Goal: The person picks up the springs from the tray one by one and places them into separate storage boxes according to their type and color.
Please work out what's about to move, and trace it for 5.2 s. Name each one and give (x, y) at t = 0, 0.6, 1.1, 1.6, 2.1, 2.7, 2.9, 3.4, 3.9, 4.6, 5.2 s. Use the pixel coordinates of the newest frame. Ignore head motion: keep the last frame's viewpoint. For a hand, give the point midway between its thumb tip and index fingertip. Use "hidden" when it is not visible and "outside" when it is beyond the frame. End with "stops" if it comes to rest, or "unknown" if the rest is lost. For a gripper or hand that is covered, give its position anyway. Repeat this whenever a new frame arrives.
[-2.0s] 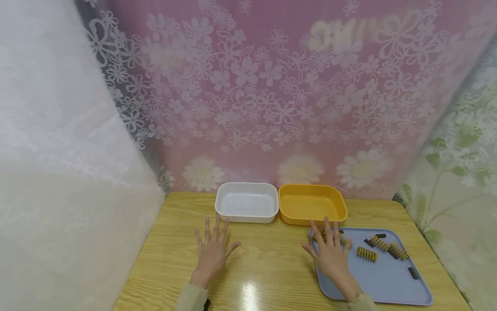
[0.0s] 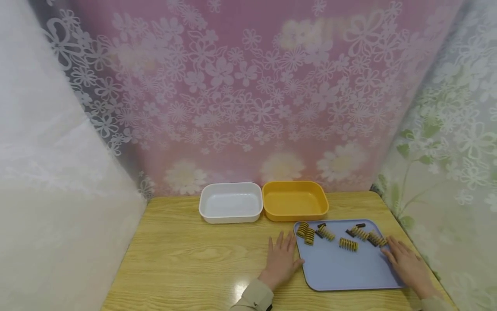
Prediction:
blue plastic tray: (349, 255) (351, 254) (347, 255) (342, 255) (334, 256) (328, 257) (328, 257) (328, 257) (323, 259) (315, 259) (311, 259)
yellow coil spring: (309, 237) (309, 237) (306, 236) (301, 237) (294, 238) (289, 238) (289, 238) (289, 238) (285, 238) (279, 239) (274, 239)
yellow coil spring: (302, 229) (302, 229) (299, 229) (294, 229) (288, 230) (284, 230) (283, 230) (284, 229) (278, 230) (272, 231) (269, 231)
small dark brown spring: (319, 234) (319, 234) (316, 234) (312, 235) (305, 234) (299, 236) (299, 236) (299, 236) (296, 236) (290, 236) (285, 236)
right hand: (388, 241) (387, 244) (383, 245) (379, 246) (372, 248) (371, 248) (371, 247) (371, 247) (366, 249) (359, 250) (354, 250)

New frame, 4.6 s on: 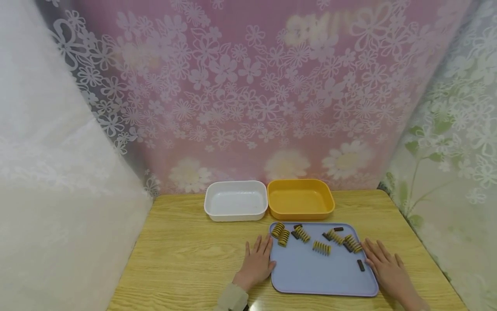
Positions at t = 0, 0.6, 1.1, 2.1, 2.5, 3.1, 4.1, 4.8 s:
blue plastic tray: (321, 258) (316, 258) (311, 258) (299, 258) (295, 258) (289, 258) (278, 257) (272, 256)
yellow coil spring: (283, 238) (279, 237) (274, 238) (263, 238) (260, 238) (254, 239) (244, 238) (238, 237)
yellow coil spring: (277, 230) (273, 229) (269, 231) (257, 230) (255, 231) (249, 231) (239, 231) (233, 230)
small dark brown spring: (295, 235) (290, 235) (286, 235) (274, 235) (272, 236) (266, 235) (256, 235) (251, 235)
left hand: (278, 249) (274, 249) (269, 250) (258, 250) (255, 250) (249, 250) unknown
right hand: (366, 249) (361, 249) (356, 249) (343, 250) (340, 250) (334, 248) (324, 248) (319, 248)

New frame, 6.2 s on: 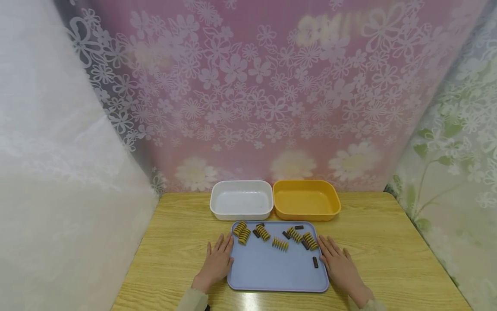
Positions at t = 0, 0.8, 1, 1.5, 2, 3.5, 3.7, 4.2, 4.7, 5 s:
yellow coil spring: (244, 236) (244, 236) (243, 237) (243, 237) (244, 237) (248, 245) (247, 244) (245, 241) (244, 240) (242, 235)
left hand: (239, 247) (238, 246) (239, 246) (240, 236) (248, 224) (257, 245) (255, 242) (254, 240) (253, 239) (251, 234)

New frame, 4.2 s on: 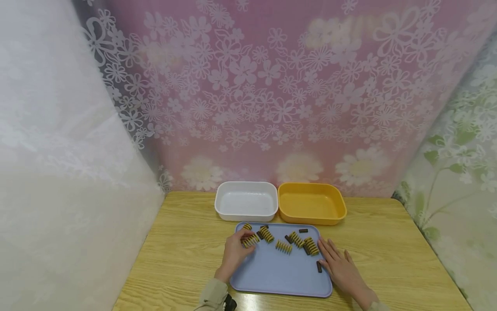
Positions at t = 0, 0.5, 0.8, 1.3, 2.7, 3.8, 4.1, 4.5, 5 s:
yellow coil spring: (250, 240) (249, 239) (247, 234) (244, 222) (241, 206) stops
left hand: (259, 240) (258, 238) (256, 234) (254, 220) (247, 207) (248, 202) (247, 209) (247, 217) (249, 222)

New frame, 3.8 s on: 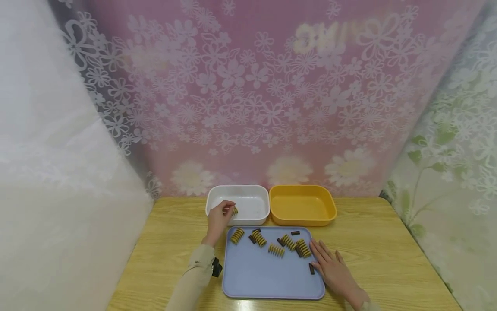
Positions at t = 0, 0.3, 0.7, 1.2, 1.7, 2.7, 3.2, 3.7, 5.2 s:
yellow coil spring: (237, 236) (237, 236) (237, 236) (237, 236) (237, 235) (240, 238) (239, 238) (239, 234) (243, 208)
left hand: (239, 206) (238, 213) (238, 221) (241, 226) (244, 227) (250, 237) (249, 236) (249, 233) (252, 208)

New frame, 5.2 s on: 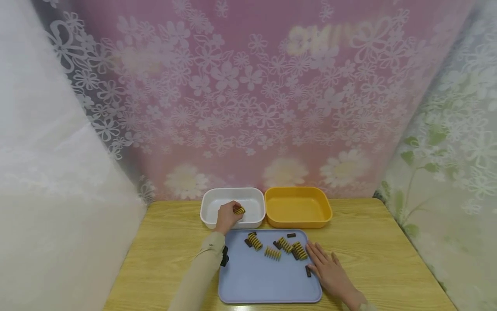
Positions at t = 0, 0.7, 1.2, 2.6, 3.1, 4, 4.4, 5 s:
yellow coil spring: (238, 210) (240, 214) hidden (241, 220) stops
small dark brown spring: (248, 243) (248, 243) (248, 243) (248, 244) (246, 243) (246, 246) (246, 240) (255, 227)
left hand: (248, 210) (247, 212) (250, 206) (252, 238) (252, 241) (255, 246) (254, 241) (263, 227)

